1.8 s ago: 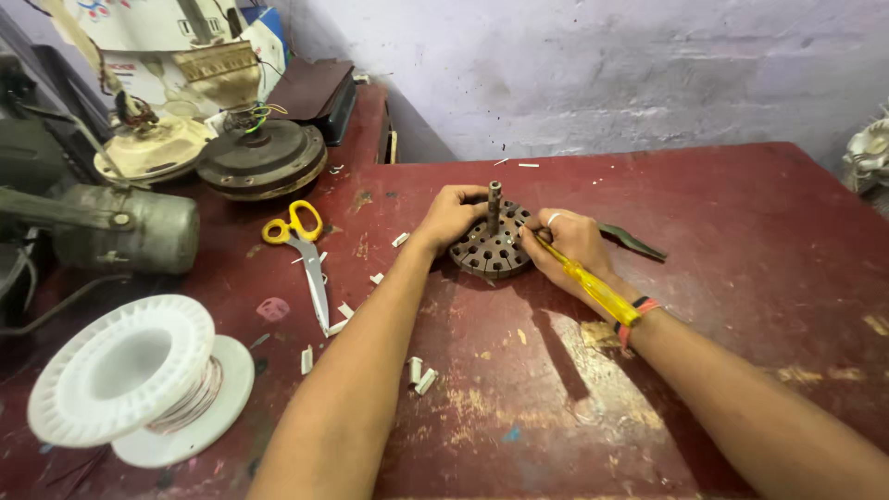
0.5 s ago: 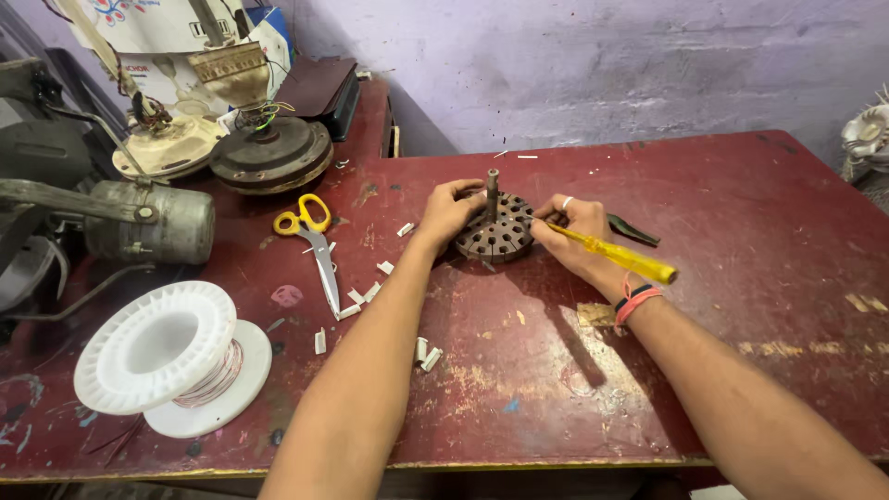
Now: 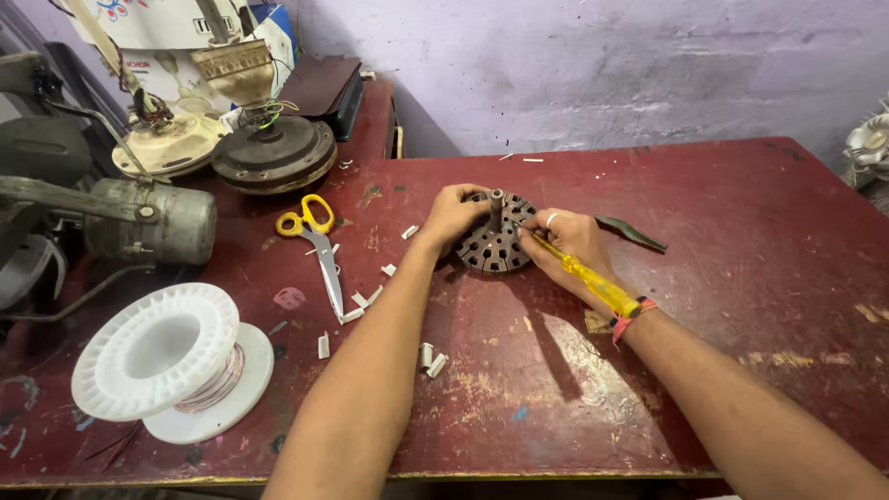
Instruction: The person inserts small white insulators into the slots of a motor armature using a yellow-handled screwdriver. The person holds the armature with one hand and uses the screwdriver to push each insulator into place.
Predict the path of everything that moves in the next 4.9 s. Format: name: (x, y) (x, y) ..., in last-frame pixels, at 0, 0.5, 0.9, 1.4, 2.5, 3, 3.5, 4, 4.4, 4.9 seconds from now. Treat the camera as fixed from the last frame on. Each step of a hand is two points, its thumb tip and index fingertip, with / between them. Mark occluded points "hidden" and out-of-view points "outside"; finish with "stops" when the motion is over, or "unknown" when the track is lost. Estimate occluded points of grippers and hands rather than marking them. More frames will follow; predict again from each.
yellow-handled screwdriver: (583, 274) (569, 270) (567, 273) (559, 271) (565, 273) (567, 279) (566, 280) (569, 276) (569, 260) (569, 259)

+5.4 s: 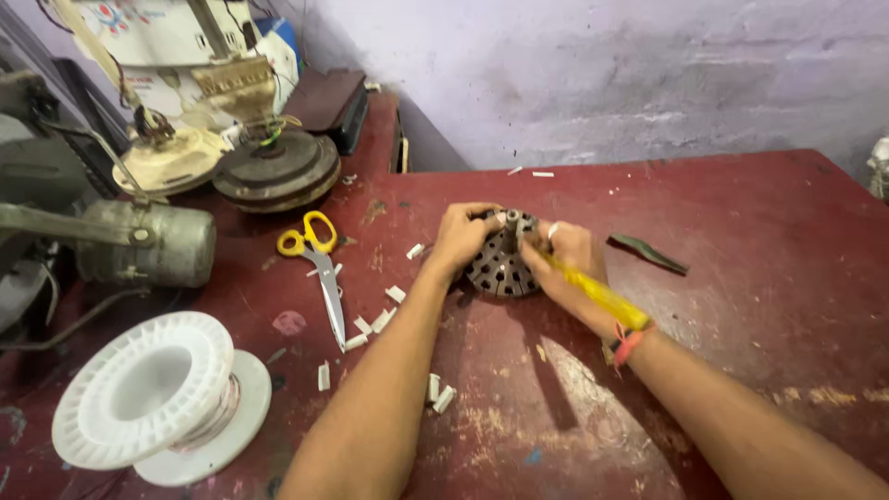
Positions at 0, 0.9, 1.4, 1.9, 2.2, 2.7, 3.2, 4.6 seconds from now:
yellow-handled screwdriver: (585, 285) (583, 296) (586, 296) (640, 272) (635, 271) (610, 288) (617, 287) (590, 297)
left hand: (503, 218)/(506, 213) (505, 218)/(508, 213) (503, 218)/(508, 216) (490, 214)/(493, 204) (490, 214)/(493, 194) (503, 227)/(501, 213) (496, 211)/(487, 213) (503, 219)/(490, 204)
right hand: (522, 244)/(530, 248) (520, 248)/(529, 250) (521, 250)/(526, 250) (556, 230)/(556, 237) (559, 234)/(561, 237) (535, 256)/(539, 257) (547, 250)/(546, 248) (533, 253)/(539, 258)

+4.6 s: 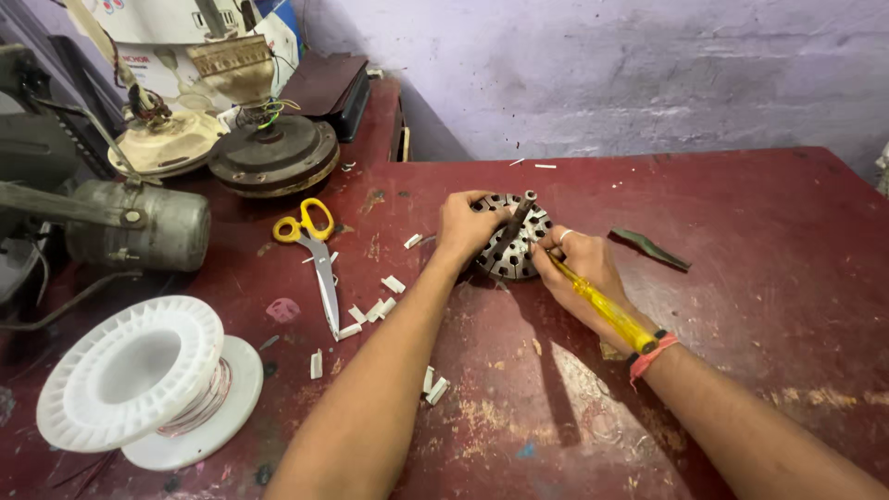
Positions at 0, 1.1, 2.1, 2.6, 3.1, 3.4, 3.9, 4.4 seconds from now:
yellow-handled screwdriver: (594, 296) (594, 293) (596, 297) (592, 285) (605, 297) (615, 297) (673, 265) (730, 262)
right hand: (538, 248)/(543, 254) (538, 248)/(543, 254) (540, 253)/(541, 257) (539, 243)/(542, 247) (538, 254)/(539, 256) (532, 259)/(538, 261) (600, 211)/(602, 222) (652, 191)/(649, 203)

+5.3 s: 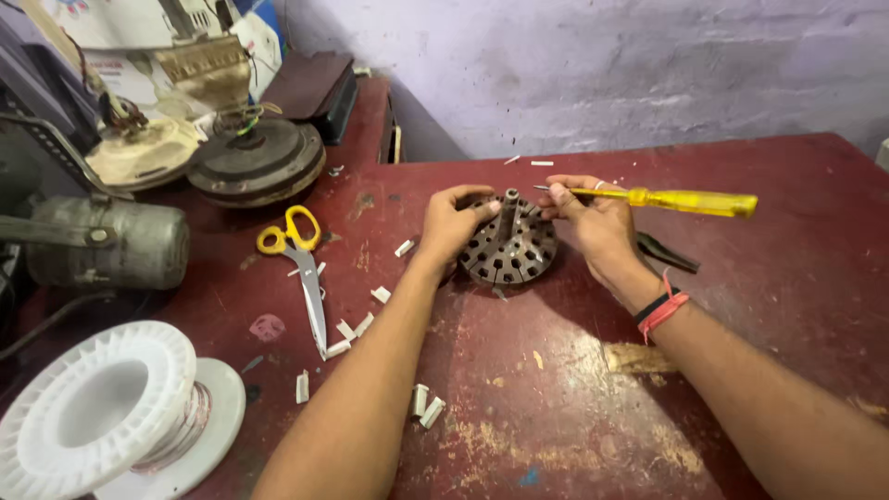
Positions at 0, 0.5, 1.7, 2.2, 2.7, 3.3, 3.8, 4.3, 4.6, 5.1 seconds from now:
yellow-handled screwdriver: (650, 199) (615, 155) (594, 145) (589, 146) (590, 144) (593, 137) (588, 135) stops
right hand: (555, 182)/(548, 178) (532, 207)/(535, 216) (526, 202)/(533, 211) (524, 205)/(530, 212) (526, 202)/(530, 211) stops

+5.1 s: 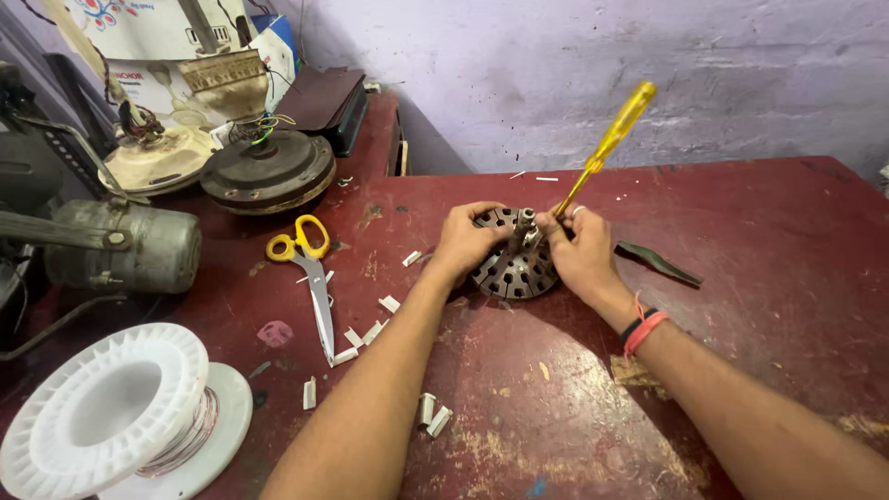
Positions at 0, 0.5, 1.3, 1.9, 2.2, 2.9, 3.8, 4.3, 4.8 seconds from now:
yellow-handled screwdriver: (601, 153) (603, 158) (605, 153) (603, 155) (599, 156) (600, 150) (589, 169) (594, 165) (600, 165)
right hand: (539, 216)/(545, 228) (539, 218)/(545, 231) (541, 217)/(550, 229) (543, 220)/(547, 230) (540, 219)/(543, 228) (542, 221)/(546, 230) (535, 233)/(531, 231) (539, 236)/(541, 240) (542, 235)/(546, 249)

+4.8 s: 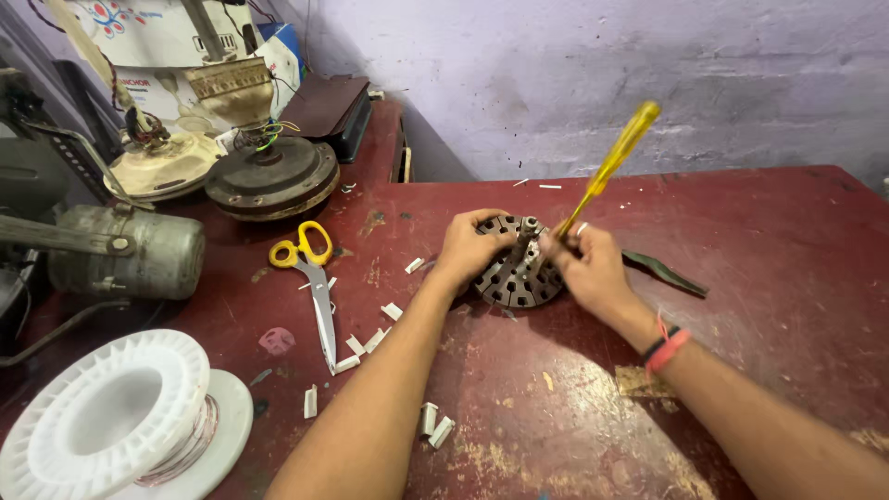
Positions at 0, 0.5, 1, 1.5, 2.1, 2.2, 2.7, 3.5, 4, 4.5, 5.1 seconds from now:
yellow-handled screwdriver: (603, 175) (609, 169) (613, 172) (601, 170) (600, 167) (595, 170) (591, 169) (596, 160) (616, 178) (583, 173) (655, 252)
small white insulator: (533, 247) (535, 245) (535, 246) (533, 246) (534, 246) (533, 244) (534, 246) (534, 246) (533, 245) (541, 245) (551, 243)
right hand: (545, 244)/(549, 257) (547, 233)/(548, 246) (543, 235)/(547, 241) (541, 231)/(544, 236) (543, 231)/(546, 241) (542, 235)/(545, 241) (541, 234)/(543, 237) (538, 232)/(542, 236) (542, 239)/(548, 242) (533, 244)/(536, 239) (548, 264)/(554, 256)

